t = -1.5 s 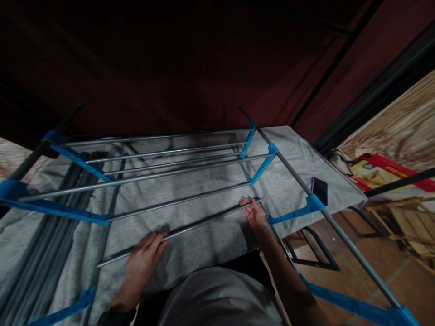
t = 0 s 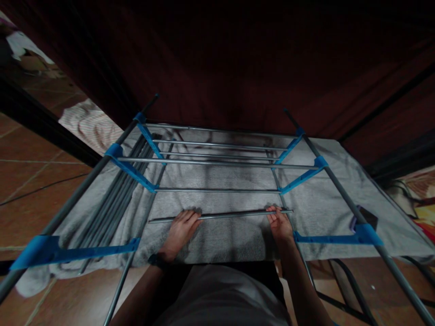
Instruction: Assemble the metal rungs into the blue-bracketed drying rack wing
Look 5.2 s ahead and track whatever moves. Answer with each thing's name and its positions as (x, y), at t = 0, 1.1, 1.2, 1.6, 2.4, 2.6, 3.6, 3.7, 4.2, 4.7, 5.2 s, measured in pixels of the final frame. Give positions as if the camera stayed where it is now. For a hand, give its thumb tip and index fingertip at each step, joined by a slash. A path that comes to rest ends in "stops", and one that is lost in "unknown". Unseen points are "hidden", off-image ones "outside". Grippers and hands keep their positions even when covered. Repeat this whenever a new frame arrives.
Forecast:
silver metal rod: (222, 215) (220, 214) (221, 214) (220, 215) (222, 216) (221, 214) (214, 210) stops
left hand: (200, 221)/(201, 220) (199, 220)/(201, 214) (199, 219)/(201, 215) (200, 221)/(201, 216) (200, 221)/(204, 215) (201, 221)/(204, 215) (196, 216)/(201, 209) stops
right hand: (276, 208)/(278, 210) (277, 209)/(277, 211) (276, 210)/(275, 210) (273, 210)/(274, 211) (270, 213)/(271, 212) (268, 213)/(269, 212) (271, 206)/(271, 206) stops

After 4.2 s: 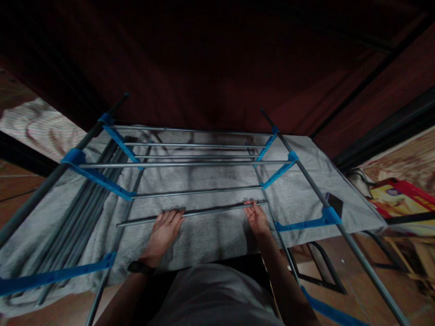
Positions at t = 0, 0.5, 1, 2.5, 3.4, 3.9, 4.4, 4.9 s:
left hand: (182, 221)/(185, 214) (180, 220)/(184, 213) (181, 220)/(185, 212) (171, 218)/(175, 214) (169, 221)/(171, 212) (168, 221)/(169, 212) (178, 223)/(184, 216) (184, 223)/(185, 218)

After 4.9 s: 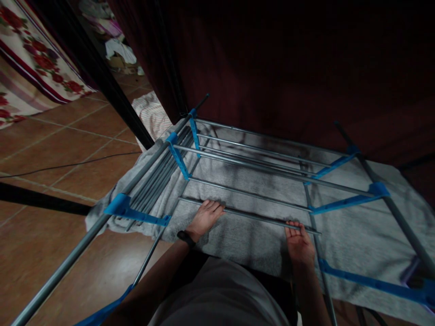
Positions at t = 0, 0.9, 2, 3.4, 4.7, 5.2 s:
right hand: (301, 226)/(301, 227) (301, 226)/(299, 226) (301, 225)/(300, 228) (305, 232)/(306, 234) stops

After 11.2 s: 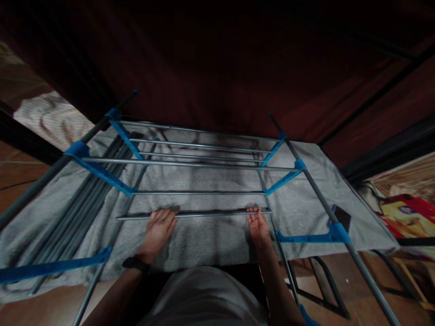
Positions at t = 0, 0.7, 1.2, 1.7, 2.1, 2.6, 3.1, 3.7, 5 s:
left hand: (176, 218)/(179, 216) (174, 218)/(177, 216) (184, 221)/(180, 220) (183, 221)/(180, 219) (186, 223)/(183, 218) (186, 224)/(182, 222) (186, 224)/(182, 222) (181, 220)/(180, 219) (180, 218)/(181, 215)

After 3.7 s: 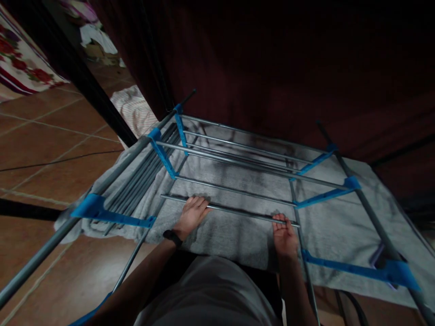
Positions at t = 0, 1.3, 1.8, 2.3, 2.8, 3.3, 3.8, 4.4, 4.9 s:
silver metal rod: (227, 209) (227, 207) (227, 207) (227, 207) (227, 207) (229, 208) (230, 210) (233, 211) (236, 214)

